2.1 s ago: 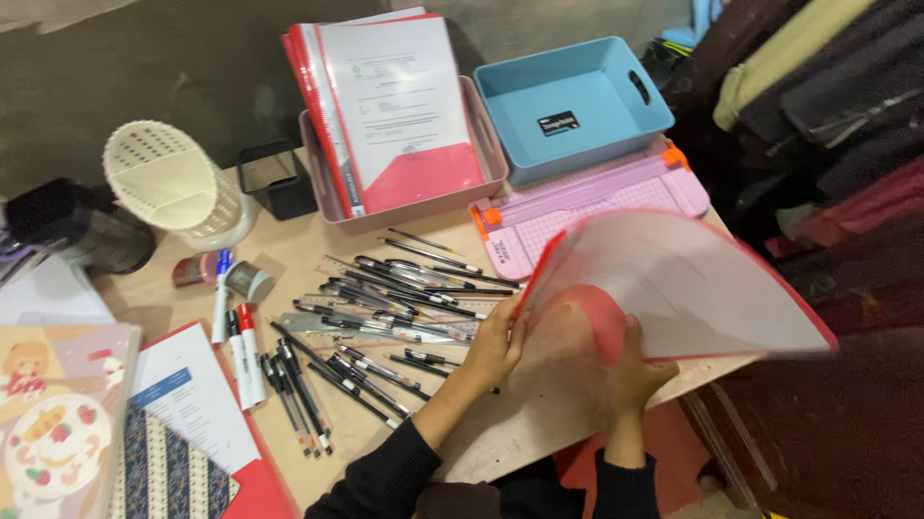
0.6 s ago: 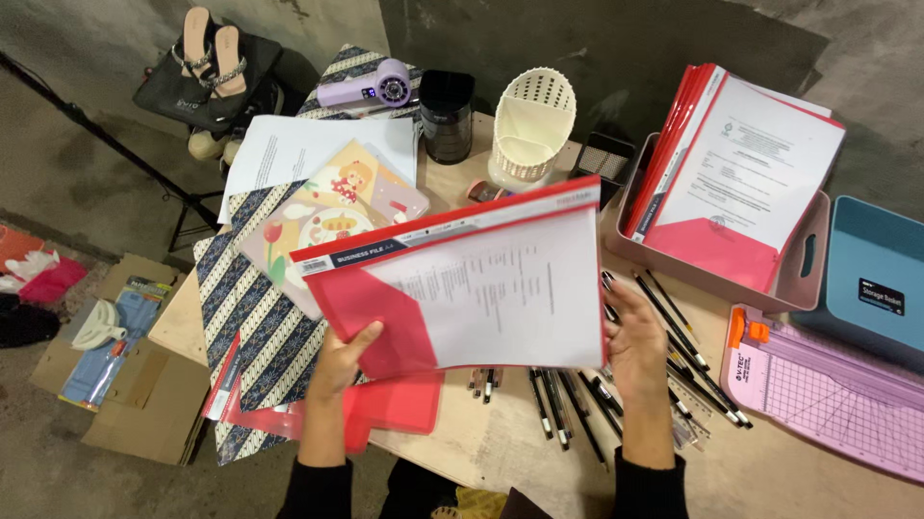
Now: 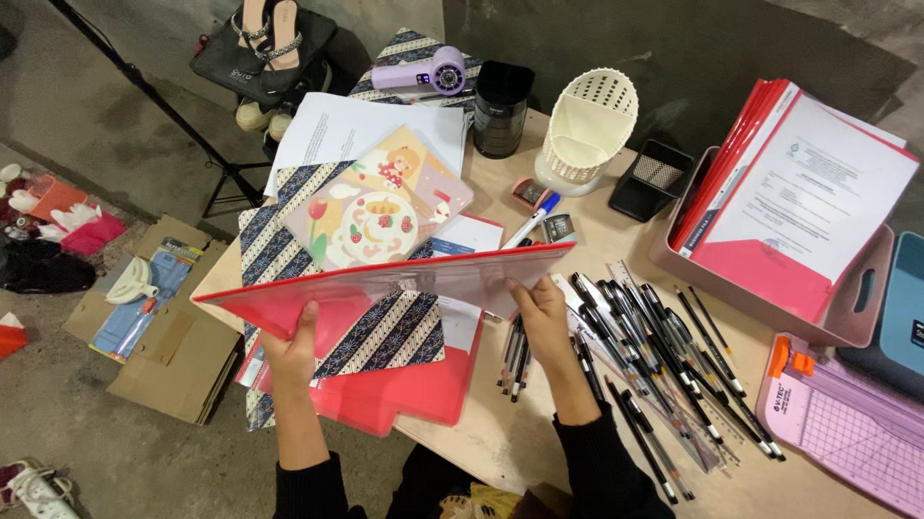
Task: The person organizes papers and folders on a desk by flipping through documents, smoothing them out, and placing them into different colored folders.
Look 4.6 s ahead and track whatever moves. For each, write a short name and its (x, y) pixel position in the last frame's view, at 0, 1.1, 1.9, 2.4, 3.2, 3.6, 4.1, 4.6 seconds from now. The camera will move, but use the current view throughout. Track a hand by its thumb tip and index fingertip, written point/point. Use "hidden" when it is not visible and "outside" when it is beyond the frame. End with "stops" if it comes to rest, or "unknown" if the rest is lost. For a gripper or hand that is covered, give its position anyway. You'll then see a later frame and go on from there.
red folder with pink pocket and text document: (397, 288) (459, 261) (608, 284) (695, 326) (862, 207) (788, 224) (781, 233) (780, 231)
left hand: (312, 305)/(305, 296) (388, 311)/(374, 289) (440, 321)/(487, 297) (622, 337)/(619, 312) (789, 215)/(791, 176) (750, 233)/(751, 184) (751, 233)/(731, 180) (730, 228)/(731, 185)
right hand: (511, 285)/(508, 270) (533, 286)/(597, 258) (662, 355)/(685, 329) (760, 422)/(787, 398) (918, 277)/outside (849, 286)/(898, 262) (831, 277)/(896, 265) (846, 282)/(898, 265)

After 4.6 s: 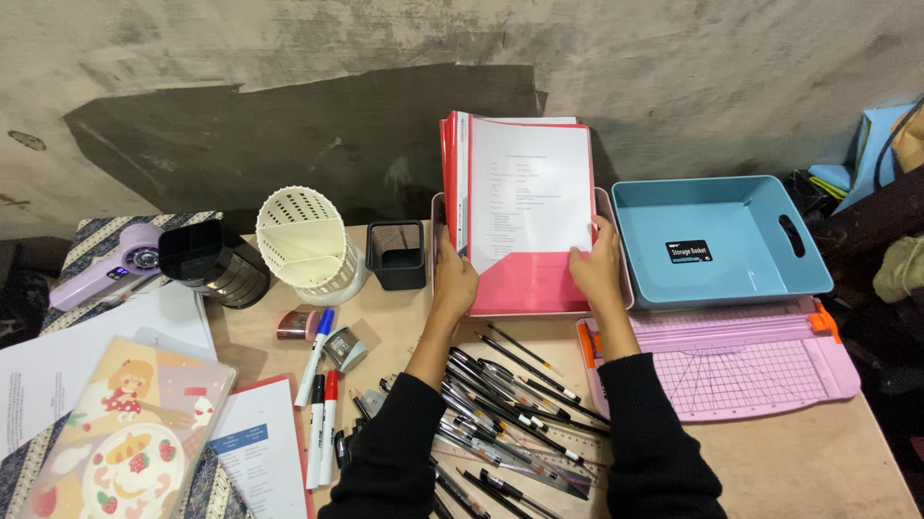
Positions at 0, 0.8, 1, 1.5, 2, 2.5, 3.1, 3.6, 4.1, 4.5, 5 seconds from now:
red folder with pink pocket and text document: (525, 216) (522, 212) (511, 200) stops
red folder with blue-header table document: (263, 458) (263, 458) (263, 458) (263, 458) (263, 458) (263, 458) (263, 458) (270, 506) (276, 500) (268, 516) outside
left hand: (464, 261)/(442, 223) (471, 258)/(470, 240) (468, 267)/(465, 242) (423, 348)/(416, 319) outside outside outside outside outside outside outside
right hand: (574, 250)/(596, 217) (547, 250)/(550, 220) (517, 293)/(511, 257) outside outside outside/(271, 516) outside/(286, 502) outside outside/(281, 516) outside outside/(302, 487)

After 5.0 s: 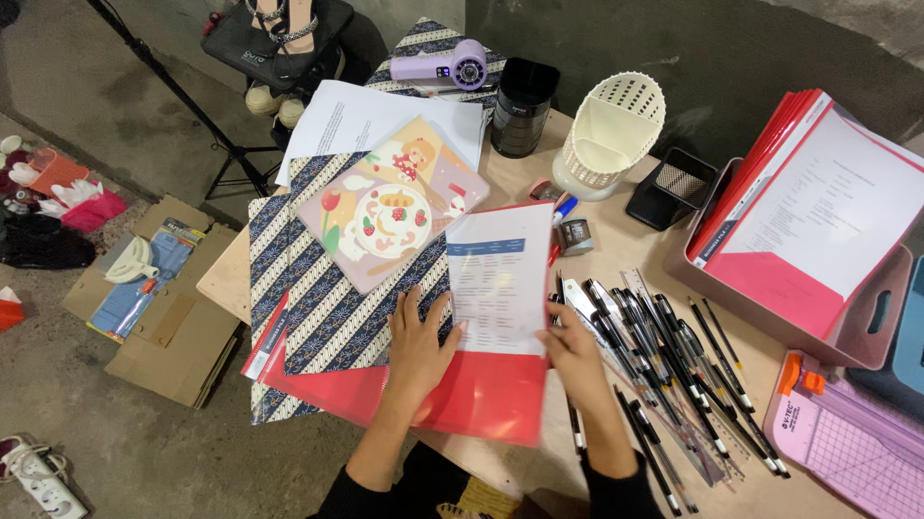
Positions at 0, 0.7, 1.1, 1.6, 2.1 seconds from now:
red folder with blue-header table document: (479, 320) (613, 332) (679, 353) (671, 346) (666, 352)
left hand: (462, 328)/(445, 294) (529, 345)/(516, 302) (608, 360)/(600, 319) (613, 351)/(608, 320) (619, 358)/(611, 324)
right hand: (538, 333)/(537, 307) (693, 378)/(697, 354) (743, 411)/(758, 393) (608, 376)/(655, 345) (659, 384)/(719, 366)

